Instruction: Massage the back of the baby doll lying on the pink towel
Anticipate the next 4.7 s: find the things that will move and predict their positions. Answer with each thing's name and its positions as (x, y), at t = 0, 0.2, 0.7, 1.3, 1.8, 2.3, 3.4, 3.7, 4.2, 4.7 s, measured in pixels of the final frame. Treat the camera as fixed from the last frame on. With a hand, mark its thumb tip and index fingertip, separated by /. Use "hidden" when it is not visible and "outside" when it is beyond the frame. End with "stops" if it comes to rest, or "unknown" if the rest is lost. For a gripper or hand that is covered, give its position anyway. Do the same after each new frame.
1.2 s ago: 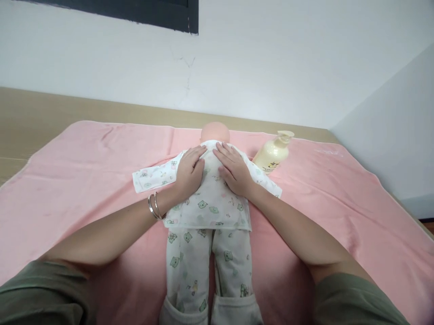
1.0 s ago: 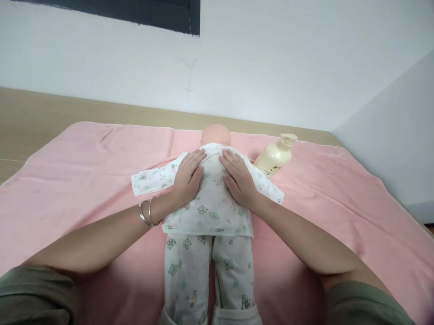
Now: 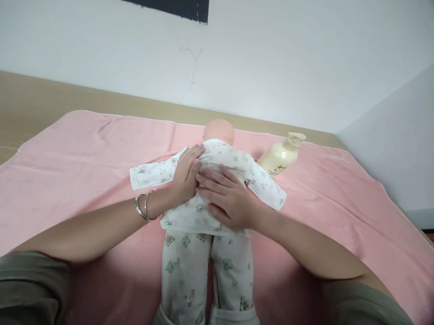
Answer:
left hand: (196, 161)/(206, 149) (198, 161)/(204, 147) (200, 165)/(205, 149) (199, 165)/(205, 149) (199, 165)/(205, 150) (202, 166)/(205, 149) (212, 162)/(207, 144) (221, 181)/(217, 157) (217, 176)/(215, 156) (217, 174)/(216, 155)
right hand: (207, 205)/(193, 191) (217, 178)/(207, 159) (216, 185)/(202, 168) (210, 183)/(201, 162) (203, 195)/(194, 172) (211, 184)/(209, 162) (215, 184)/(214, 161) (227, 158)/(230, 144) (224, 161)/(228, 145) (226, 156)/(229, 143)

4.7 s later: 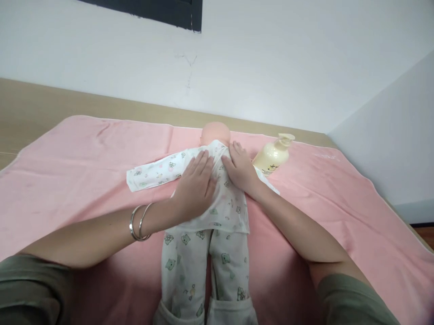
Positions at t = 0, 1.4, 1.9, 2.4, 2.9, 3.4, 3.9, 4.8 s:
left hand: (213, 174)/(212, 156) (204, 156)/(202, 146) (205, 160)/(203, 165) (208, 158)/(207, 154) (210, 164)/(206, 156) (207, 157)/(204, 154) (206, 152)/(204, 155) (213, 162)/(212, 155)
right hand: (222, 157)/(225, 144) (219, 160)/(222, 150) (215, 156)/(222, 166) (218, 158)/(222, 154) (218, 162)/(221, 153) (218, 163)/(216, 151) (211, 170)/(211, 154) (218, 160)/(218, 151)

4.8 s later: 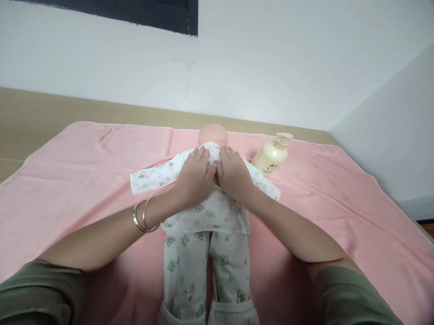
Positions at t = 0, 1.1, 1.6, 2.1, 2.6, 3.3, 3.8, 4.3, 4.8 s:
left hand: (212, 164)/(212, 156) (205, 159)/(205, 160) (206, 158)/(204, 160) (206, 158)/(204, 160) (209, 162)/(207, 164) (212, 165)/(210, 161) (211, 165)/(209, 159) (207, 160)/(206, 160) (204, 153)/(205, 160)
right hand: (217, 161)/(217, 152) (216, 159)/(220, 161) (217, 159)/(222, 163) (218, 160)/(221, 162) (218, 157)/(221, 163) (218, 156)/(221, 161) (219, 152)/(222, 161) (218, 156)/(219, 160) (209, 169)/(210, 156)

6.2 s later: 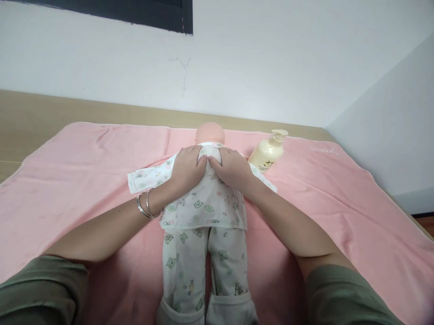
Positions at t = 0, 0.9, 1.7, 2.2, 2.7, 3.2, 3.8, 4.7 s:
left hand: (203, 154)/(205, 157) (201, 156)/(203, 154) (201, 156)/(202, 154) (201, 157)/(194, 138) (200, 157)/(199, 144) (199, 157)/(202, 149) (222, 131)/(229, 128) (218, 115)/(237, 120)
right hand: (210, 154)/(217, 158) (210, 156)/(216, 154) (220, 152)/(215, 142) (211, 160)/(206, 147) (211, 159)/(206, 143) (208, 163)/(203, 148) (276, 125)/(269, 107) (266, 128)/(257, 131)

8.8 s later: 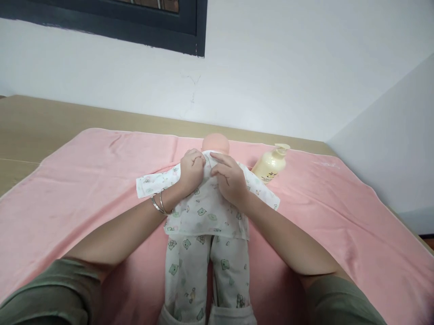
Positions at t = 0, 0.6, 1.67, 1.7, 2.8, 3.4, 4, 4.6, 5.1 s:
left hand: (200, 159)/(202, 167) (200, 158)/(205, 154) (203, 163)/(208, 159) (203, 163)/(208, 159) (209, 169)/(211, 159) (206, 165)/(209, 168) (206, 165)/(209, 168) (209, 165)/(212, 165) (208, 161)/(209, 157)
right hand: (220, 168)/(213, 177) (216, 168)/(209, 161) (209, 178)/(206, 161) (209, 178)/(205, 161) (220, 171)/(218, 162) (216, 174)/(220, 159) (215, 175)/(218, 160) (215, 172)/(219, 160) (219, 162)/(223, 165)

